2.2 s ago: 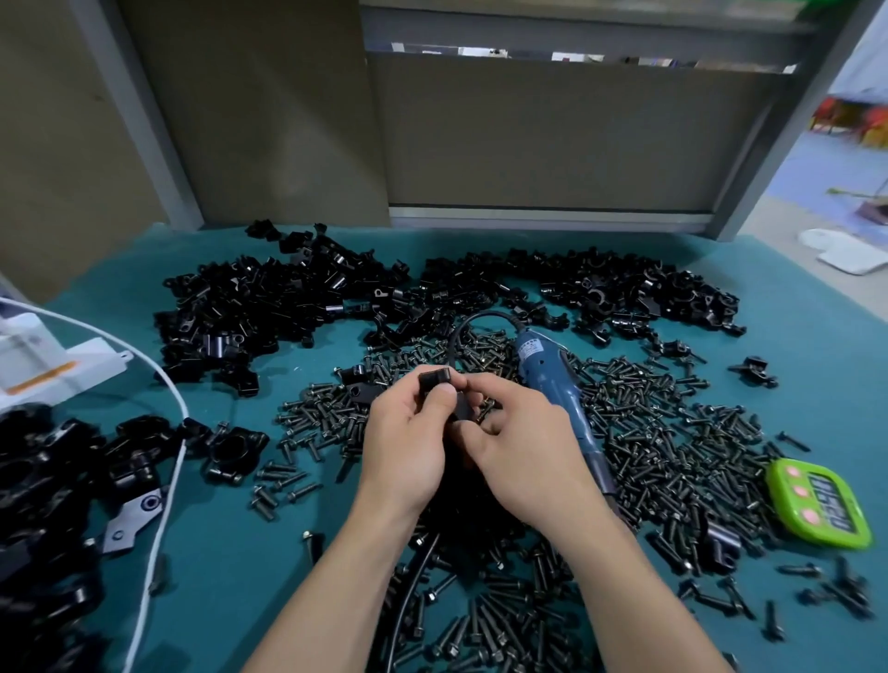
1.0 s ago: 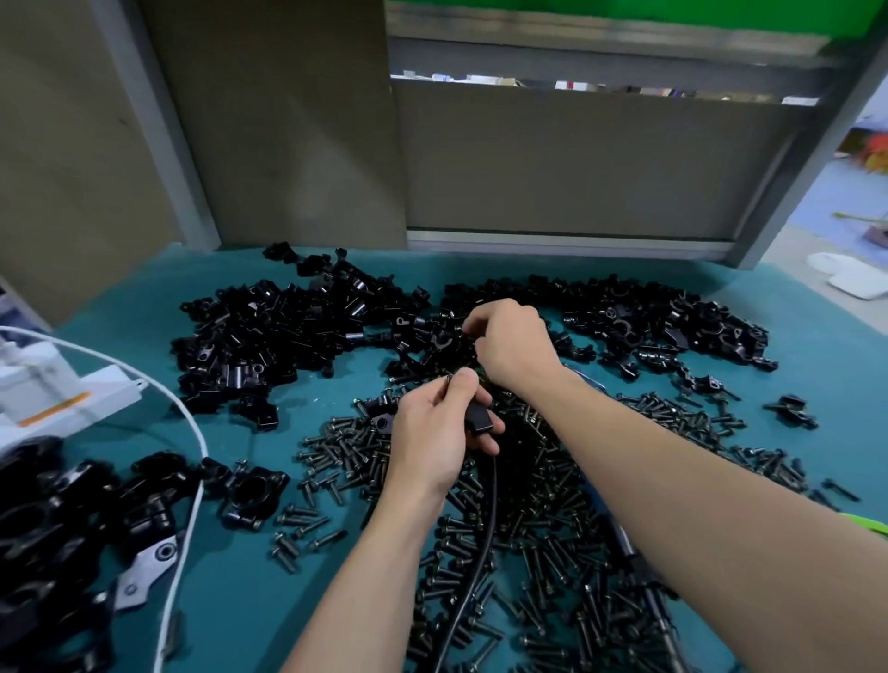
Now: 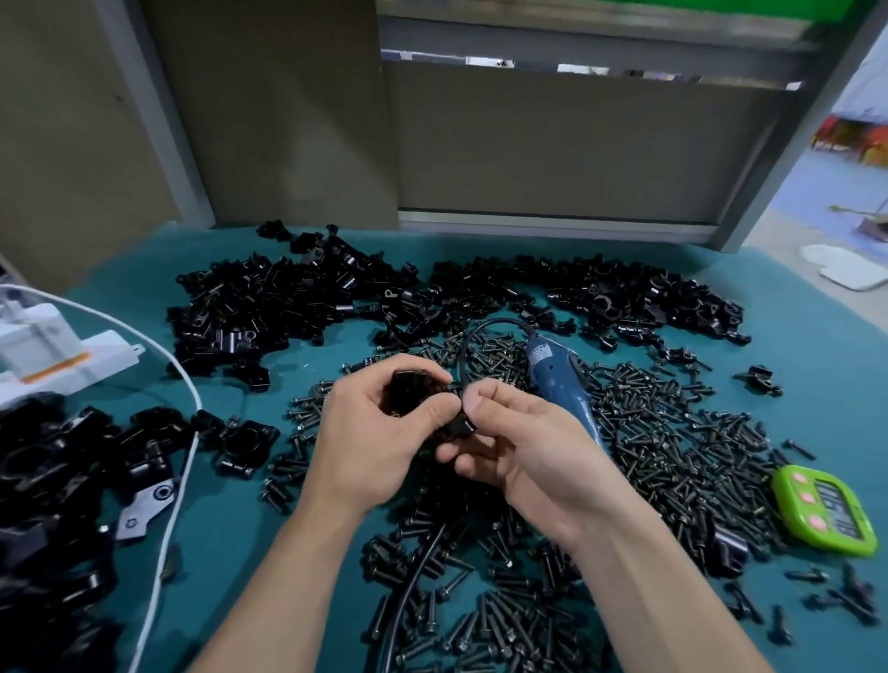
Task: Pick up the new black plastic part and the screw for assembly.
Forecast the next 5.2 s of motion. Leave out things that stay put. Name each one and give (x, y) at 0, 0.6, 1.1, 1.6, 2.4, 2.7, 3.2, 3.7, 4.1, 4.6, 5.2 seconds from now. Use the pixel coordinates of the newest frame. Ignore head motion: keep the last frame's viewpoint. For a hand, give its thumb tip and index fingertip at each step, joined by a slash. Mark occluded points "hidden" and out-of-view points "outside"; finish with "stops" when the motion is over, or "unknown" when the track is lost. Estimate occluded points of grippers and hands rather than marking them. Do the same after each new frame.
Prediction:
black plastic bracket body: (412, 393) (447, 429) (460, 424) (441, 405) (465, 402) (476, 394) (465, 393) (467, 391) (481, 401) (487, 396) (464, 390)
black plastic clamp cap: (461, 420) (480, 399) (480, 395) (457, 386) (480, 386) (490, 385) (482, 390) (494, 388) (502, 389) (503, 394) (482, 401)
left hand: (456, 396)/(446, 380) (486, 435)/(492, 435) (511, 420)/(492, 419) (484, 398)/(472, 407) (498, 408)/(470, 351) (472, 399)/(491, 365) (480, 396)/(501, 372) (493, 401)/(498, 365) (482, 389)/(507, 366) (499, 408)/(504, 376) (476, 393)/(478, 373)
right hand: (457, 406)/(451, 406) (479, 386)/(464, 392) (480, 369)/(475, 423) (480, 404)/(458, 382) (473, 411)/(485, 380) (478, 412)/(488, 370) (470, 411)/(472, 371) (470, 418)/(494, 391) (483, 422)/(500, 390) (482, 429)/(504, 402) (552, 506)/(533, 514)

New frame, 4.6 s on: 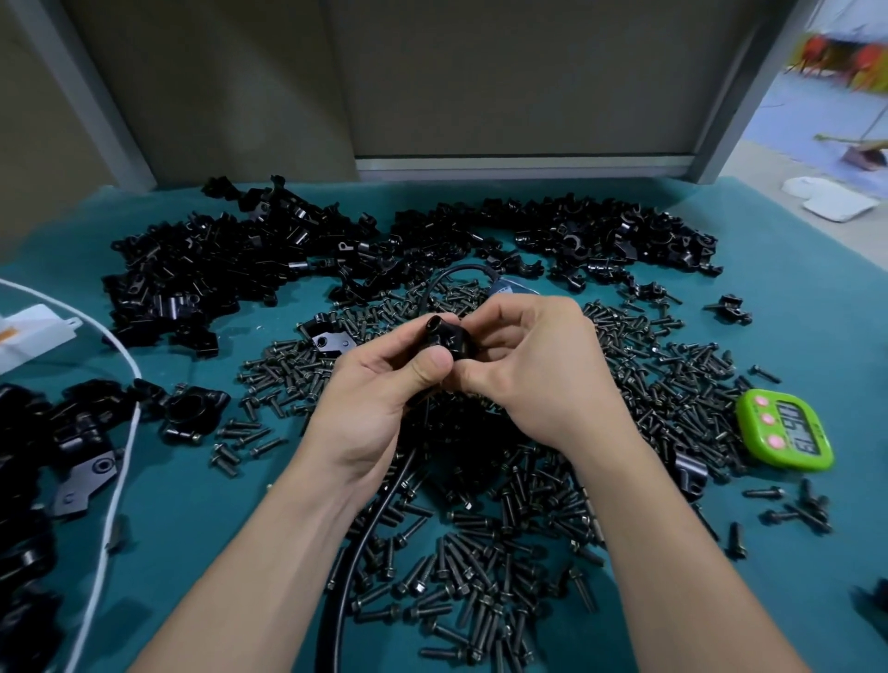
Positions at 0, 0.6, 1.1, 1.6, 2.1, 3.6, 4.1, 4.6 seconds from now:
black plastic bracket body: (437, 341) (416, 338) (414, 337) (438, 350) (451, 354) (459, 362) (450, 360) (450, 368)
black plastic clamp cap: (454, 339) (437, 349) (435, 350) (457, 360) (468, 362) stops
dark metal screw: hidden hidden hidden (474, 342) (473, 353) (479, 359) (478, 360) (477, 367)
left hand: (448, 352)/(456, 320) (429, 340)/(431, 320) (422, 338)/(428, 326) (451, 358)/(457, 337) (464, 363)/(473, 340) (484, 363)/(490, 340) (476, 368)/(478, 342) (489, 380)/(491, 340)
right hand: (434, 376)/(455, 347) (512, 449)/(492, 457) (479, 472)/(491, 487) (490, 352)/(489, 343) (484, 353)/(488, 350) (484, 350)/(492, 368) (485, 352)/(492, 373) (483, 336)/(515, 391)

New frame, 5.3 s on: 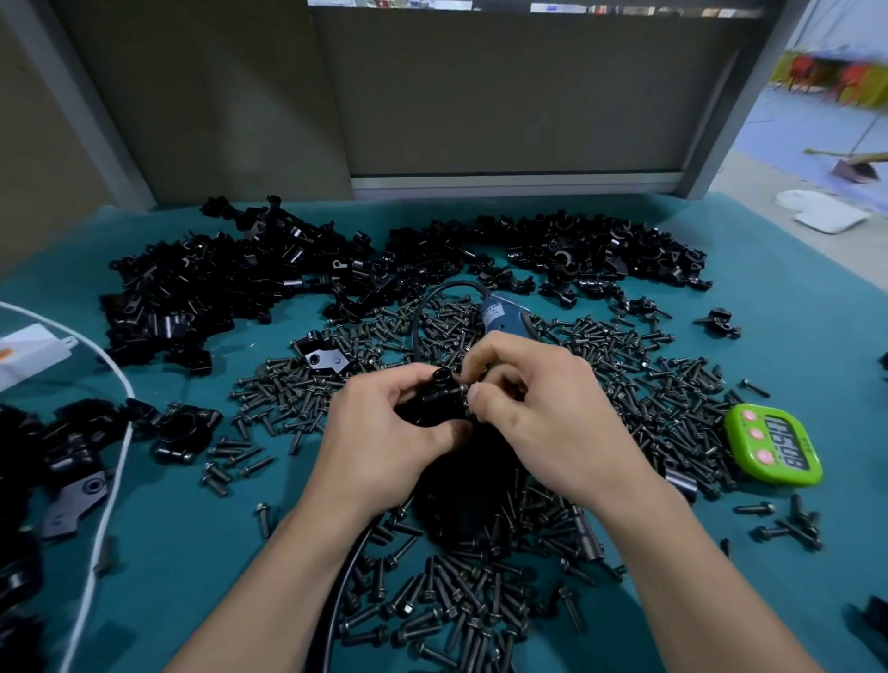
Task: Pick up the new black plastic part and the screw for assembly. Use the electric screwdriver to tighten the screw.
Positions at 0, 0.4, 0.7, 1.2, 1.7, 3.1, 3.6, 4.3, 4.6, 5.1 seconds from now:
blue electric screwdriver: (506, 321) (506, 321) (506, 321) (517, 351) (547, 290) (594, 336) (606, 326) stops
black plastic bracket body: (429, 402) (425, 401) (428, 405) (424, 400) (341, 353) (413, 404) stops
black plastic clamp cap: (450, 394) (441, 391) (444, 395) (443, 392) (369, 347) (426, 407) stops
dark metal screw: (465, 393) (463, 391) (462, 389) (460, 387) (400, 359) (434, 397) hidden hidden hidden hidden
left hand: (478, 427)/(470, 388) (465, 430)/(456, 404) (472, 431)/(461, 411) (452, 426)/(462, 382) (396, 373)/(395, 338) (436, 430)/(421, 431) (438, 422)/(421, 426) (437, 422)/(420, 429) (436, 422)/(419, 429) (439, 429)/(422, 429)
right hand: (468, 388)/(469, 391) (458, 384)/(464, 409) (456, 378)/(474, 414) (496, 384)/(542, 356) (540, 318)/(508, 286) (563, 306)/(573, 310) (567, 297)/(584, 304) (562, 294)/(580, 299) stops

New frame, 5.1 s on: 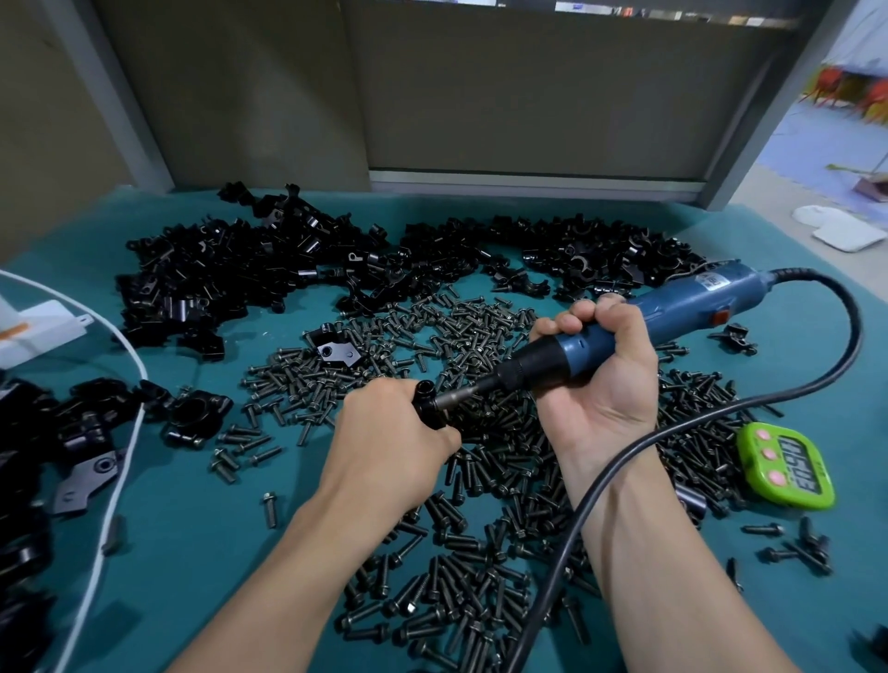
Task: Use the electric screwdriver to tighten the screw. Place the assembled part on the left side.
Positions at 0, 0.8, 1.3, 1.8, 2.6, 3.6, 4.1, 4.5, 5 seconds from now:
blue electric screwdriver: (624, 330) (629, 320) (526, 341) (488, 346) (504, 315) stops
black plastic bracket body: (426, 404) (369, 361) (343, 340) (332, 336) (322, 340) (388, 360) (402, 369) (408, 374) (415, 377)
black plastic clamp cap: (436, 411) (403, 377) (380, 353) (353, 328) (340, 336) (406, 360) (424, 362) (431, 369) (435, 368)
left hand: (448, 428)/(431, 428) (390, 334)/(402, 343) (358, 315)/(373, 333) (371, 320)/(356, 316) (366, 328)/(344, 323) (430, 372)/(417, 359) (451, 396)/(439, 357) (461, 406)/(450, 358) (466, 403)/(461, 364)
right hand: (578, 303)/(601, 305) (585, 324)/(609, 296) (499, 334)/(598, 287) (554, 353)/(528, 332) (459, 464)/(458, 455) (467, 367)/(463, 359) (467, 344)/(466, 358) (462, 344)/(464, 355) (458, 325)/(487, 395)

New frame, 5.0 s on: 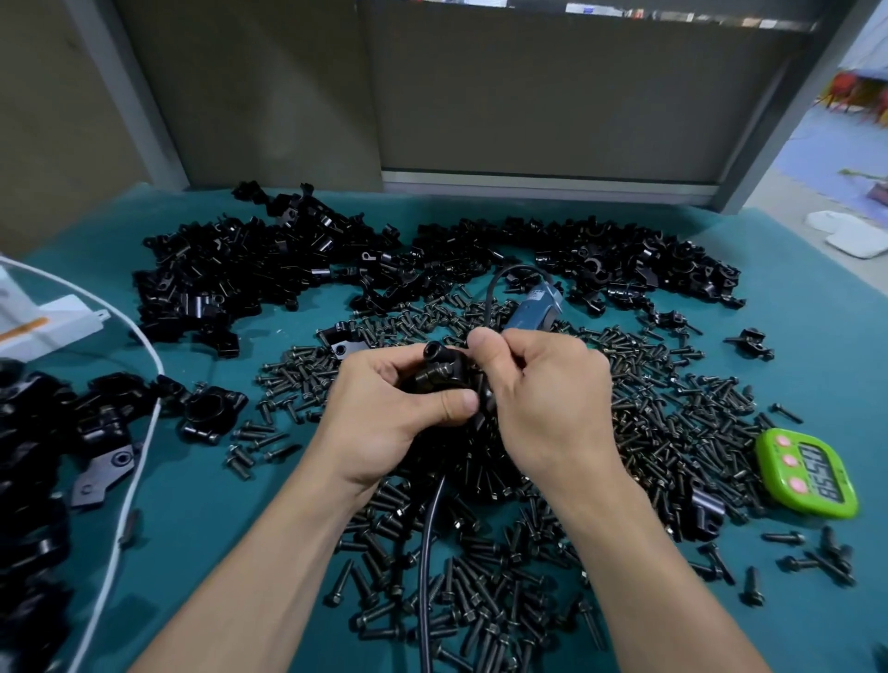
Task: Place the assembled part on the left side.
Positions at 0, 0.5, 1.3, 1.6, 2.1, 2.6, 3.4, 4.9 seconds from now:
left hand: (483, 403)/(478, 365) (483, 410)/(479, 363) (480, 413)/(480, 358) (477, 405)/(477, 357) (476, 411)/(477, 359) (487, 420)/(481, 365) (478, 407)/(469, 381) (478, 421)/(472, 385)
right hand: (475, 325)/(504, 396) (478, 364)/(486, 380) (472, 358)/(485, 387) (473, 351)/(478, 409) (470, 344)/(497, 401) (478, 351)/(501, 412) (473, 342)/(507, 408) (475, 337)/(495, 389)

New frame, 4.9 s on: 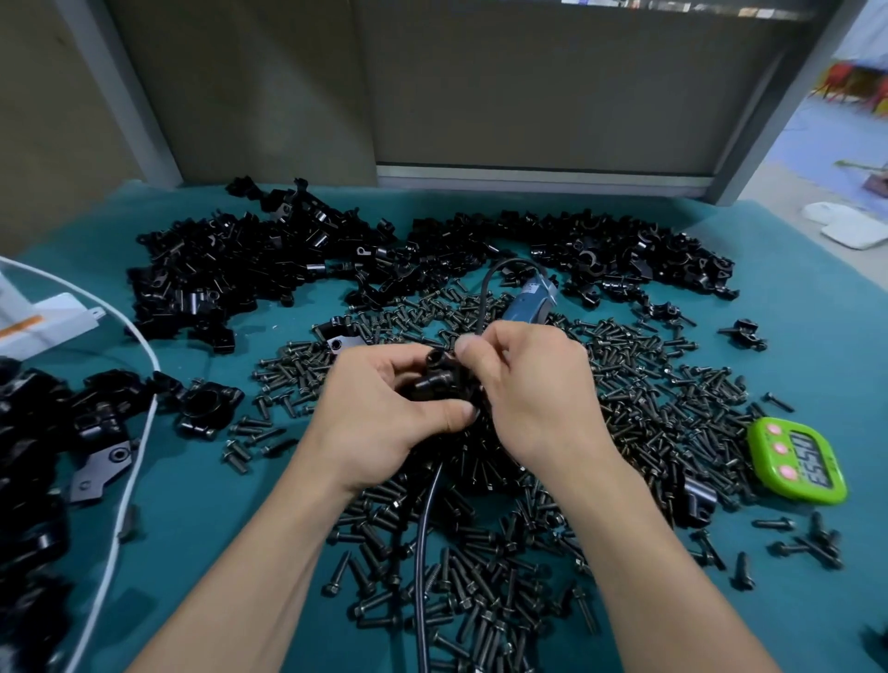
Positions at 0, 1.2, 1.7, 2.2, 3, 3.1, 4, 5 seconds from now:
blue electric screwdriver: (523, 307) (554, 294) (618, 288) (621, 318) (613, 319) stops
black plastic bracket body: (431, 380) (368, 352) (399, 367) (423, 390) (424, 391) stops
black plastic clamp cap: (452, 373) (385, 347) (418, 366) (441, 388) (440, 395) (440, 399) stops
dark metal screw: hidden hidden (438, 368) (460, 390) (453, 395) hidden hidden hidden
left hand: (473, 413)/(468, 378) (409, 349)/(399, 362) (434, 385)/(420, 387) (450, 420)/(427, 422) (449, 431)/(444, 401) (444, 431)/(426, 424) (442, 425)/(421, 427) (442, 418)/(419, 425)
right hand: (470, 331)/(490, 382) (534, 310)/(527, 282) (583, 253)/(592, 257) (573, 298)/(595, 286) (557, 296)/(583, 291) (557, 297)/(583, 292) (553, 300)/(583, 289) (548, 298)/(579, 286)

